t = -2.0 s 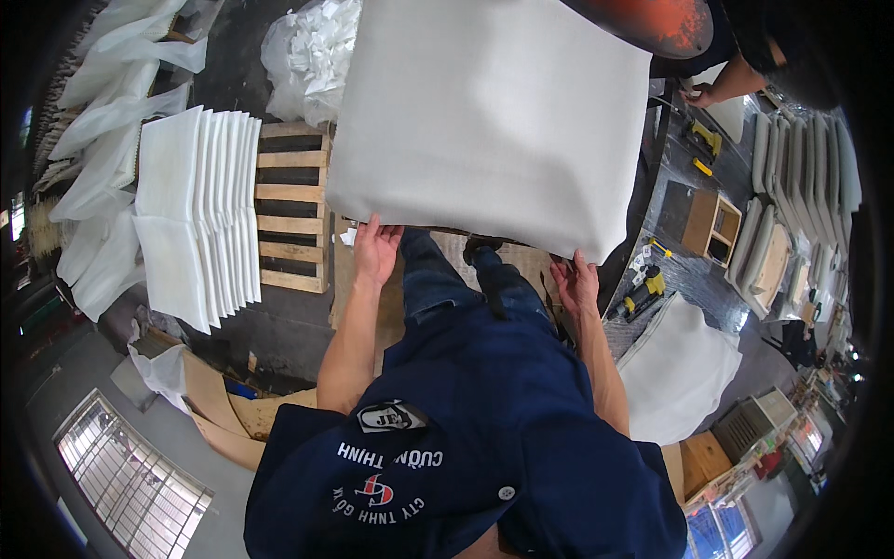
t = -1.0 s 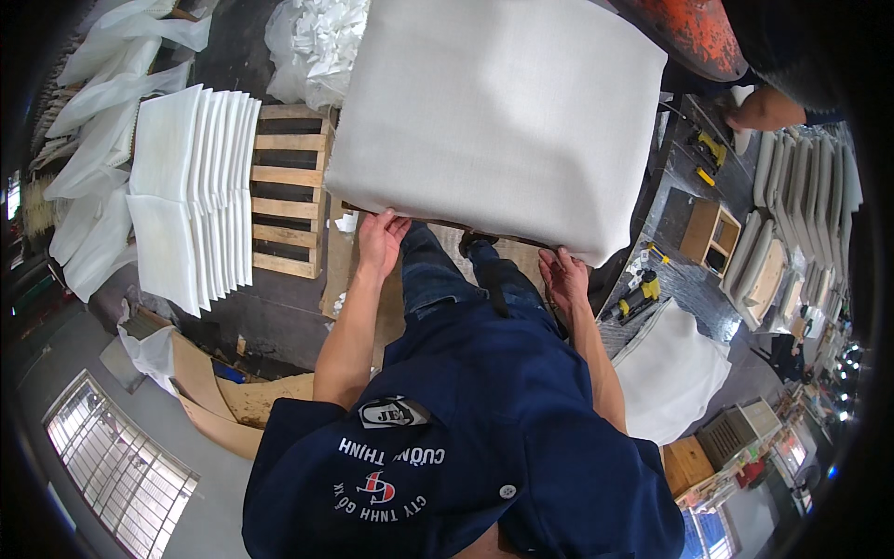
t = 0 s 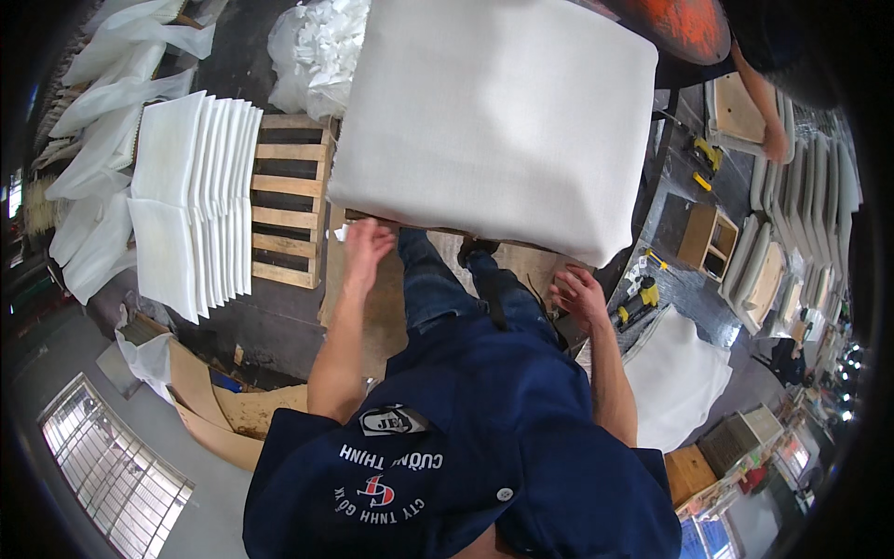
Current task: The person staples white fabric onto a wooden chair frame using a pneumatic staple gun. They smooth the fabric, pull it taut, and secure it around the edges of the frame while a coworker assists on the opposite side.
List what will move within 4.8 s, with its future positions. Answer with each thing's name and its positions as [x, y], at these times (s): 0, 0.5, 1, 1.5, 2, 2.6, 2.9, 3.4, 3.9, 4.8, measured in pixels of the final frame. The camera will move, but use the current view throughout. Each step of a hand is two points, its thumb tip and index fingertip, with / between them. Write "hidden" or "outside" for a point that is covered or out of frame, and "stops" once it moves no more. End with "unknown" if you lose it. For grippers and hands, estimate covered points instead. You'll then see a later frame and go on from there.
white fabric sheet: [496, 120] [503, 116] [502, 106] [502, 109] [497, 126] [503, 110] [504, 111] [503, 123] [496, 100] [535, 87]
left hand: [367, 223]/[368, 220] [355, 148]/[339, 137] [360, 150]/[338, 136] [426, 188]/[417, 150] [455, 215]/[454, 168] [353, 136]/[343, 123] [352, 138]/[345, 122] [379, 154]/[354, 124] [390, 158]/[360, 124] [271, 365]/[276, 366]
right hand: [570, 273]/[569, 268] [619, 210]/[638, 202] [616, 214]/[637, 204] [566, 217]/[593, 191] [543, 236]/[559, 202] [632, 216]/[631, 217] [633, 220]/[630, 217] [596, 209]/[621, 190] [579, 212]/[603, 190] [382, 285]/[385, 279]

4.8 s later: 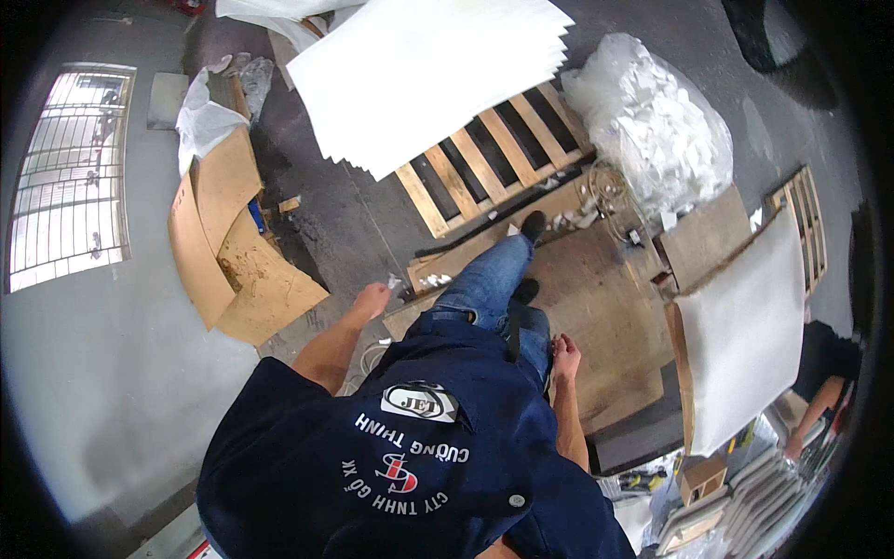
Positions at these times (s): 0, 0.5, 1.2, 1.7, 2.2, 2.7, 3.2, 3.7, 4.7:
plywood seat board with foam padding: hidden [381, 89] [362, 64] [345, 46] [448, 95] [761, 217] [826, 315] [783, 349] [778, 352]
left hand: [392, 292]/[390, 293] [357, 229]/[360, 234] [343, 267]/[348, 271] [240, 174]/[243, 170] unknown
right hand: [566, 338]/[565, 333] [481, 156]/[478, 156] [408, 99]/[401, 100] [367, 67]/[368, 63] [474, 144]/[443, 114] [749, 329]/[729, 272] [821, 332]/[817, 302] [784, 415]/[782, 395] [769, 404]/[765, 392]

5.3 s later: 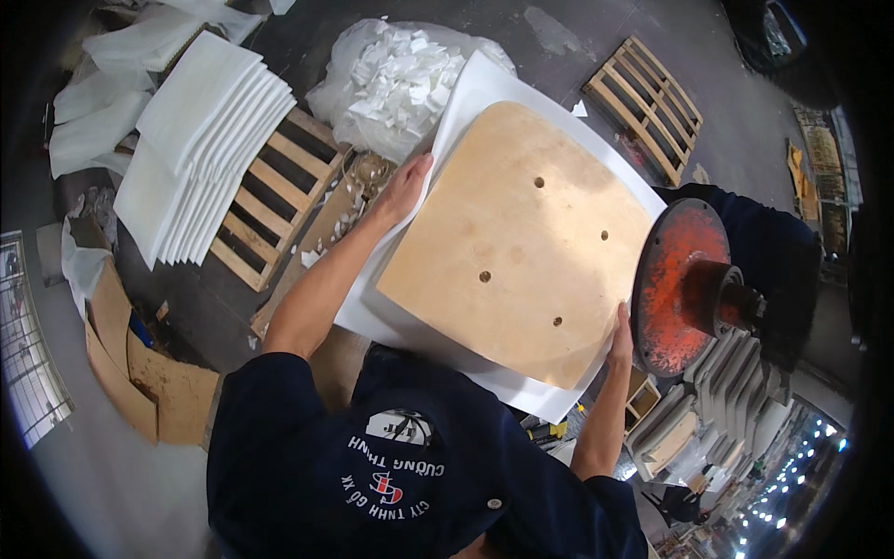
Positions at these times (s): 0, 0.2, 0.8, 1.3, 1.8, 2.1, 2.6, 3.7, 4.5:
left hand: [424, 158]/[433, 160] [392, 191]/[391, 189] [363, 232]/[366, 219] [358, 226]/[348, 215] [465, 96]/[453, 93] [502, 108]/[496, 109] [516, 104]/[518, 99] [435, 168]/[428, 164] [457, 148]/[444, 164]
right hand: [624, 313]/[617, 303] [600, 356]/[594, 352] [587, 389]/[570, 374] [547, 412]/[548, 403] [640, 281]/[641, 267] [644, 290]/[645, 275] [644, 285]/[645, 270] [606, 332]/[603, 327] [635, 343]/[628, 337]

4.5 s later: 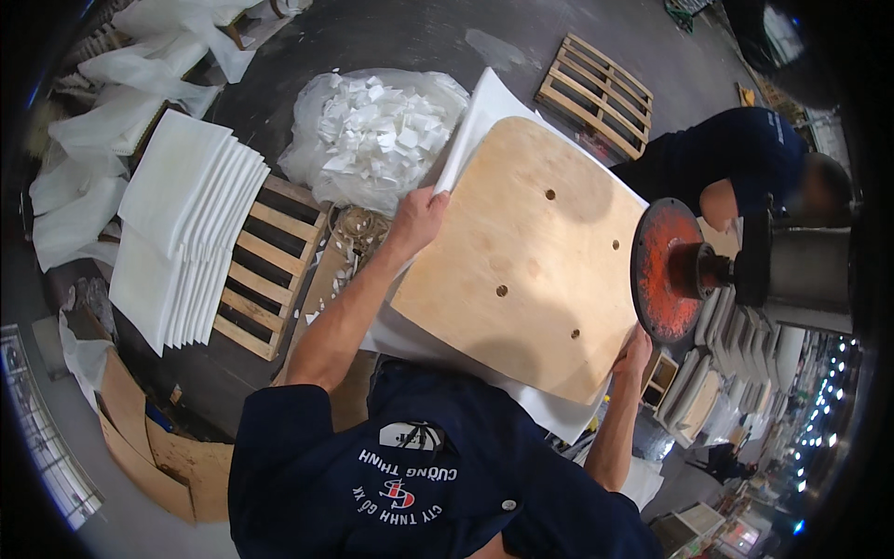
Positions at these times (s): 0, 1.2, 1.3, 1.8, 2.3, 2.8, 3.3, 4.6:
plywood seat board with foam padding: [528, 259] [511, 265] [519, 269] [519, 271] stops
left hand: [445, 193]/[436, 209] [461, 188]/[442, 171] [459, 186]/[440, 169] [444, 183]/[423, 171] [435, 187]/[412, 165] [435, 193]/[427, 171] [442, 181]/[432, 165] [444, 194]/[444, 169]
right hand: [640, 320]/[633, 317] [606, 297]/[603, 293] [597, 297]/[601, 289] [604, 281]/[605, 280] [602, 285]/[605, 282] [603, 286]/[607, 282] [603, 286]/[607, 283] [589, 291]/[610, 284]

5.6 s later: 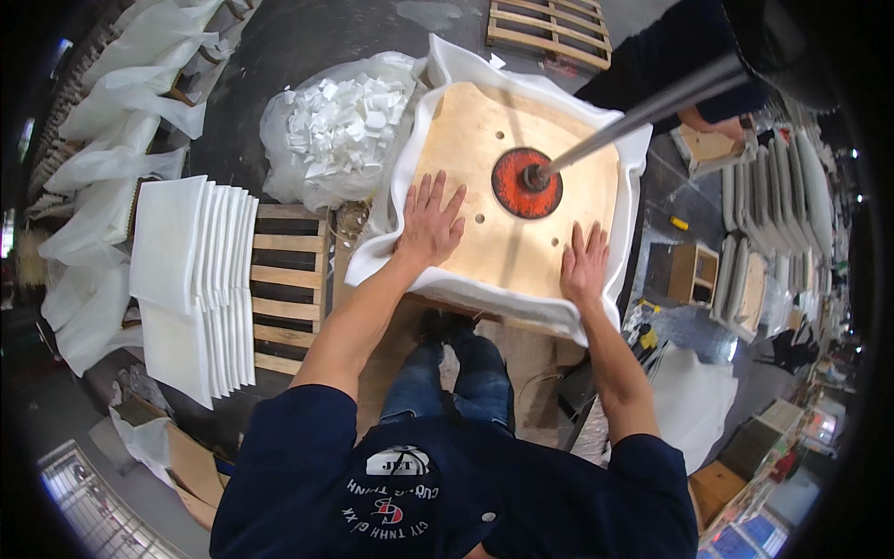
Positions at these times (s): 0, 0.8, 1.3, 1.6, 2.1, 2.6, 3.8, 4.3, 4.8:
plywood seat board with foam padding: [514, 189] [512, 184] [512, 200] [518, 187] [520, 210] [523, 217] stops
white foam scrap: hidden hidden hidden hidden hidden [605, 399] [567, 358] stops
left hand: [460, 221]/[462, 187] [462, 230]/[464, 194] [462, 240]/[465, 206] [462, 209]/[461, 186] [444, 249]/[442, 245] [441, 248]/[437, 246] [434, 228]/[430, 225] stops
right hand: [568, 249]/[578, 224] [571, 253]/[577, 225] [569, 266]/[579, 241] [570, 254]/[581, 229] [590, 340]/[577, 317] [615, 407]/[607, 399] [581, 358]/[567, 346] [581, 352]/[579, 347] [580, 361]/[575, 350]

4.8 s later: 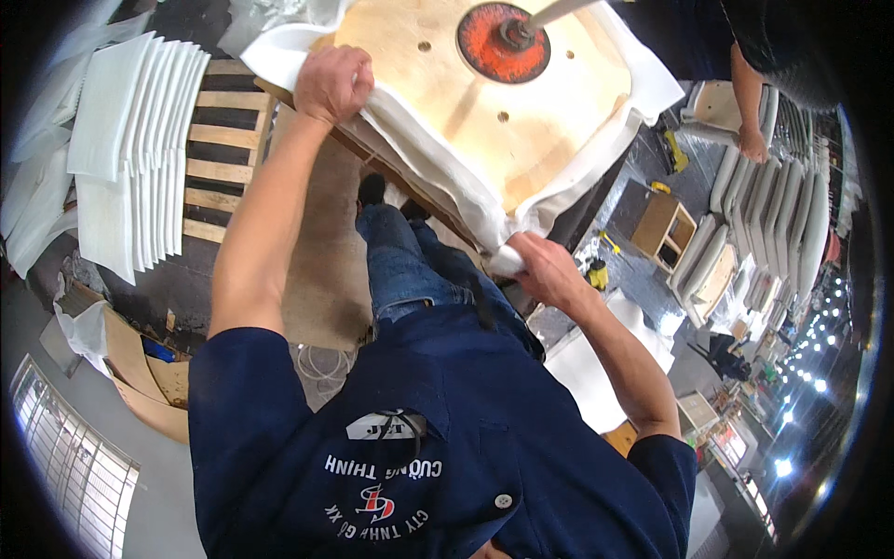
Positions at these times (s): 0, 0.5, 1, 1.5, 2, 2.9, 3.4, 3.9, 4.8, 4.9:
white fabric sheet: [423, 168] [423, 168] [423, 168] [423, 168] outside [372, 17] [381, 16] [379, 13] [375, 4] outside
plywood seat board with foam padding: [482, 77] [478, 64] [461, 22] [452, 6] [467, 30] [459, 35] [467, 41] [463, 33] [470, 43] [473, 38]
white foam scrap: [506, 260] [483, 284] [389, 73] hidden hidden hidden hidden hidden hidden hidden
white foam scrap: hidden hidden hidden hidden hidden hidden hidden [359, 173] [315, 172] [331, 140]
left hand: [367, 64]/[365, 64] [373, 73]/[368, 72] [371, 55]/[402, 45] outside [365, 13]/outside [353, 36]/[339, 4] [355, 40]/[340, 8] [357, 39]/[340, 7] [361, 23]/outside [363, 22]/outside
right hand: [520, 273]/[516, 258] [495, 294]/[479, 274] [357, 84]/[390, 40] [272, 100]/[337, 80] [307, 111]/[329, 101] [303, 161]/[318, 151] [330, 143]/[345, 134] [316, 155]/[322, 141] [310, 177]/[317, 167] [324, 141]/[339, 126]

